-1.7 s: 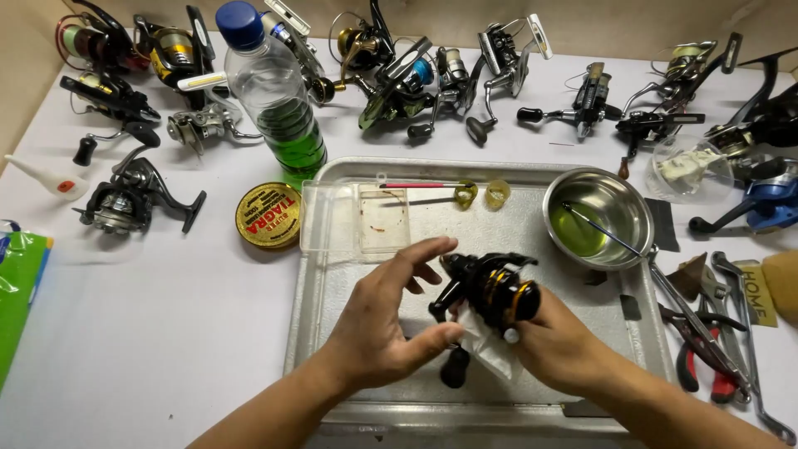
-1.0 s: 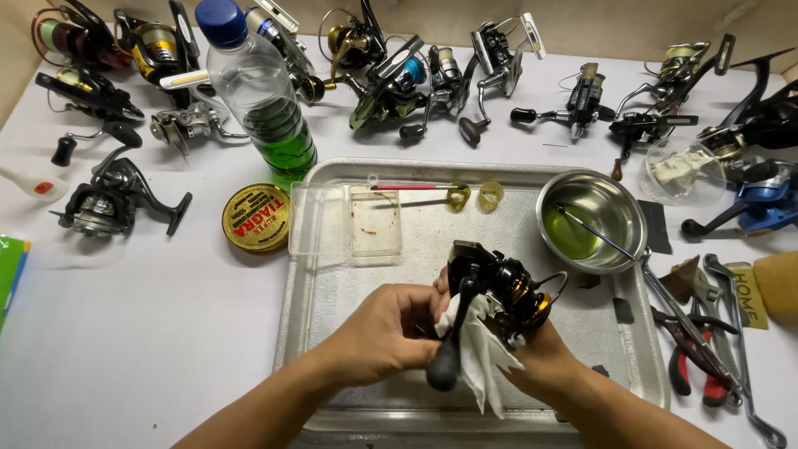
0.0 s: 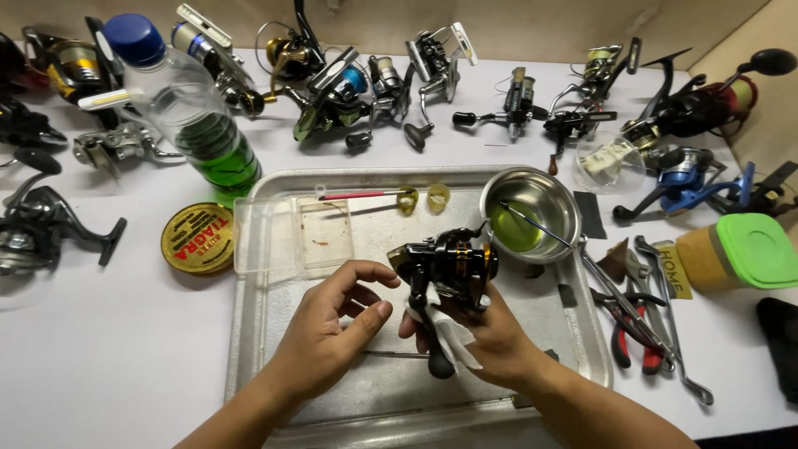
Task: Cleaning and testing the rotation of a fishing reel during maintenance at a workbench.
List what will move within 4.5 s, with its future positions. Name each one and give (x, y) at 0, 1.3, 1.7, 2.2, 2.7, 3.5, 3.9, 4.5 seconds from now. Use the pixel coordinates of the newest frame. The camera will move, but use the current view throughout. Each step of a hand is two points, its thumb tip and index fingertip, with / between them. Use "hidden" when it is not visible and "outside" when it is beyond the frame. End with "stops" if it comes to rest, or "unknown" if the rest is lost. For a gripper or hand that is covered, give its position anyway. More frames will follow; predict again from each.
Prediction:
black and gold spinning reel: (446, 271) (427, 285) (428, 278) (425, 271) (408, 262) (390, 283) (362, 263) (391, 276)
white tissue: (451, 327) (430, 341) (439, 348) (420, 340) (429, 317) (403, 352) (413, 321) (363, 274)
left hand: (388, 304)/(397, 284) (415, 366)/(414, 348) (397, 342)/(415, 347) (364, 333)/(363, 342) (388, 314)/(404, 320) (378, 321)/(384, 337) (353, 291)/(382, 276) (371, 323)/(367, 339)
right hand: (414, 307)/(406, 305) (402, 348)/(384, 314) (417, 333)/(393, 321) (423, 340)/(380, 310) (412, 301)/(414, 330) (407, 329)/(402, 306) (412, 304)/(411, 291) (367, 402)/(351, 306)

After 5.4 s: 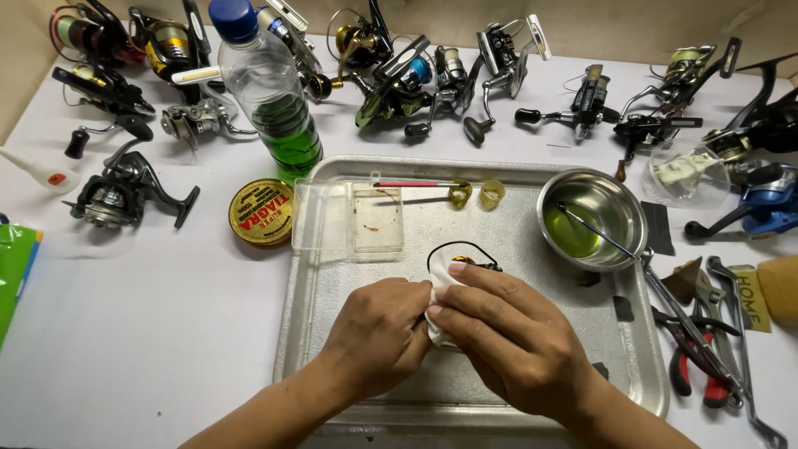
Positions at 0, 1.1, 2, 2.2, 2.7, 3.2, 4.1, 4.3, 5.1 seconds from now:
black and gold spinning reel: (464, 268) (456, 269) (436, 253) (440, 255) (430, 253) (454, 329) (449, 303) (452, 294) (460, 280)
white tissue: (440, 297) (454, 319) (448, 312) (458, 320) (523, 248) (474, 360) (467, 283) (514, 283) (452, 317)
left hand: (433, 315)/(423, 322) (464, 332)/(429, 319) (417, 291)/(415, 311) (422, 289)/(410, 311) (420, 291)/(404, 310) (464, 361)/(425, 345) (452, 346)/(395, 299) (454, 340)/(397, 304) (465, 345)/(423, 332)
right hand: (448, 329)/(436, 311) (473, 315)/(485, 296) (464, 328)/(467, 311) (469, 308)/(463, 331) (542, 257)/(524, 238) (501, 384)/(436, 313) (510, 332)/(476, 295) (537, 308)/(544, 298) (482, 343)/(454, 304)

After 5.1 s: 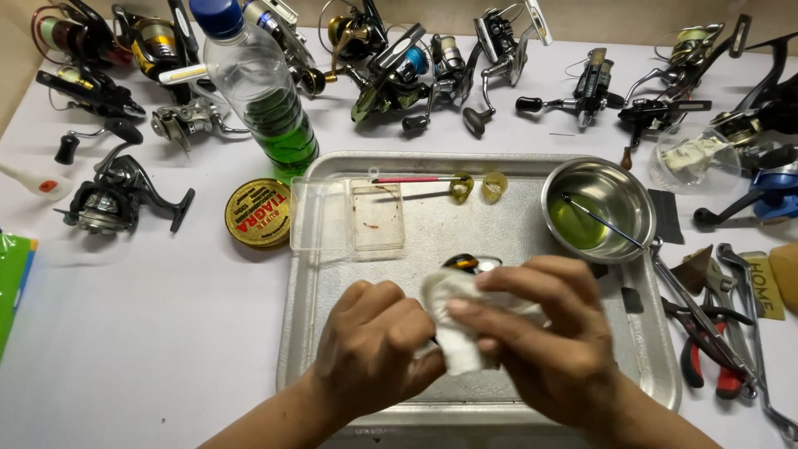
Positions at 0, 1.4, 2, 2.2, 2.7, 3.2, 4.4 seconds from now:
black and gold spinning reel: (461, 277) (459, 293) (477, 297) (477, 282) (428, 293) (423, 310) (426, 282)
white tissue: (454, 317) (475, 344) (514, 320) (508, 302) (503, 292) (474, 321) (447, 339)
left hand: (468, 344)/(424, 332) (463, 353)/(409, 317) (450, 345)/(445, 320) (441, 341)/(444, 302) (453, 339)/(466, 268) (467, 368)/(441, 276) (413, 296)/(429, 302)
right hand: (485, 343)/(456, 302) (485, 378)/(483, 337) (517, 344)/(512, 355) (511, 323)/(509, 340) (516, 304)/(484, 292) (497, 322)/(481, 315) (440, 348)/(452, 329)

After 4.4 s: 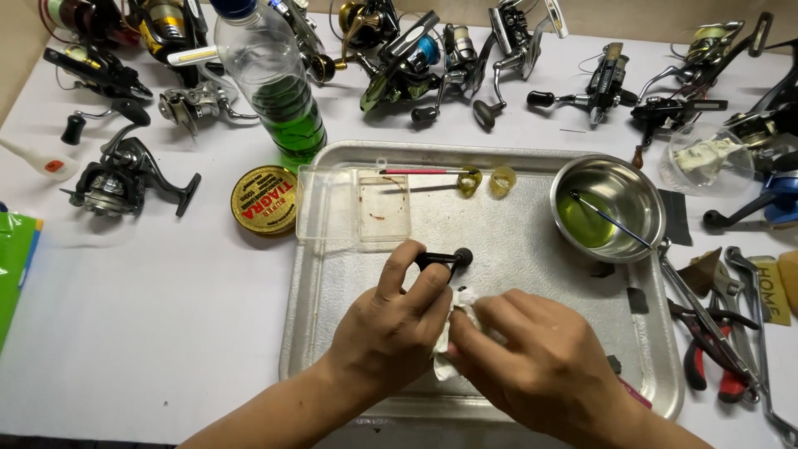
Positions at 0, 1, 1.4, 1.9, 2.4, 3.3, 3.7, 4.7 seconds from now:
black and gold spinning reel: (434, 277) (435, 295) (440, 319) (451, 338) (458, 313) (464, 345) (447, 355) (445, 322)
white tissue: (454, 334) (482, 295) (488, 324) (507, 285) (460, 378) (454, 397) (514, 284) (476, 355)
left hand: (420, 291)/(436, 297) (470, 344)/(449, 273) (477, 380)/(439, 279) (487, 400)/(442, 302) (470, 329)/(458, 320) (469, 367)/(468, 334) (477, 424)/(449, 321) (482, 364)/(435, 294)
right hand: (447, 344)/(459, 324) (484, 314)/(487, 314) (459, 332)/(468, 300) (496, 295)/(493, 278) (486, 382)/(472, 359) (476, 398)/(466, 387) (532, 287)/(524, 277) (478, 335)/(486, 343)

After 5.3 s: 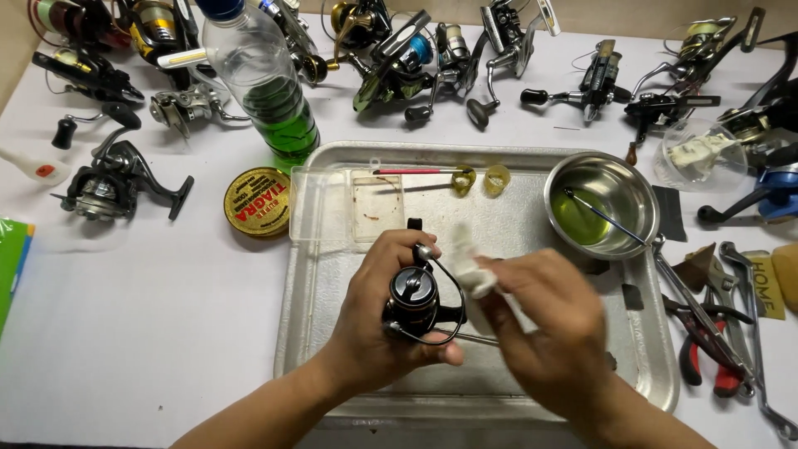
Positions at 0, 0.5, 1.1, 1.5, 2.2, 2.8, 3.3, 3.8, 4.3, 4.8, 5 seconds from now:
black and gold spinning reel: (416, 302) (414, 290) (442, 345) (440, 303) (435, 297) (454, 385) (441, 377) (417, 324) (416, 311) (410, 298) (400, 285)
white tissue: (470, 269) (440, 313) (480, 294) (427, 354) (422, 342) (460, 371) (471, 348) (470, 329) (434, 314) (444, 301) (429, 299)
left hand: (457, 358)/(433, 264) (445, 372)/(440, 254) (458, 323)/(434, 298) (417, 296)/(434, 287) (435, 302)/(428, 279) (469, 361)/(476, 309) (472, 418)/(469, 309) (463, 380)/(430, 274) (454, 322)/(432, 294) (437, 291)/(411, 288) (436, 324)/(410, 276)
right hand: (483, 292)/(478, 263) (436, 361)/(429, 343) (517, 295)/(523, 283) (435, 342)/(436, 325) (433, 343)/(430, 325) (493, 363)/(436, 355) (464, 412)/(455, 366) (476, 342)/(466, 343) (439, 358)/(438, 335) (431, 344)/(429, 316) (442, 344)/(418, 319)

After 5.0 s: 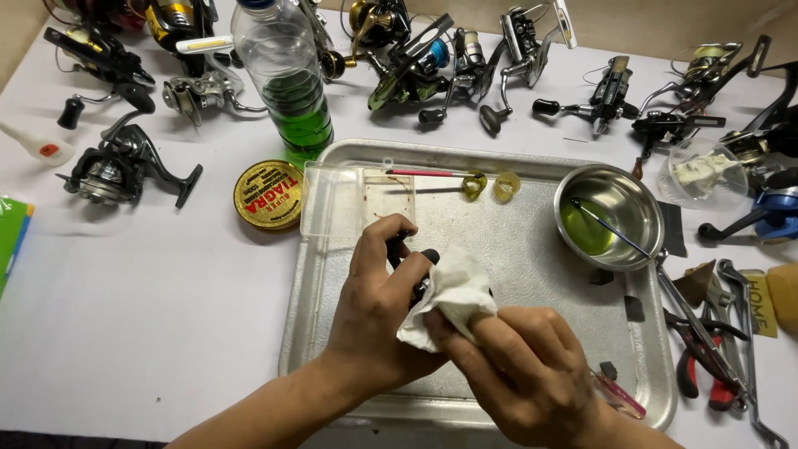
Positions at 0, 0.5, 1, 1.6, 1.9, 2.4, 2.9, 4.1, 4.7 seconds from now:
black and gold spinning reel: (418, 284) (419, 281) (456, 287) (449, 281) (433, 301) (441, 308) (445, 312) (475, 314) (499, 317)
white tissue: (449, 299) (462, 304) (488, 324) (516, 290) (481, 296) (484, 296) (483, 294) hidden (488, 278)
left hand: (452, 325)/(429, 277) (453, 324)/(419, 265) (468, 334)/(449, 273) (474, 314)/(439, 268) (474, 312)/(444, 279) (481, 316)/(439, 288) (479, 315)/(425, 300) (460, 334)/(456, 303) (475, 373)/(443, 241)
right hand: (462, 345)/(436, 319) (478, 348)/(478, 284) (474, 325)/(491, 296) (527, 302)/(532, 290) (461, 327)/(469, 310) (455, 320)/(472, 311) (476, 321)/(473, 308) (438, 353)/(458, 287) (490, 355)/(482, 300)

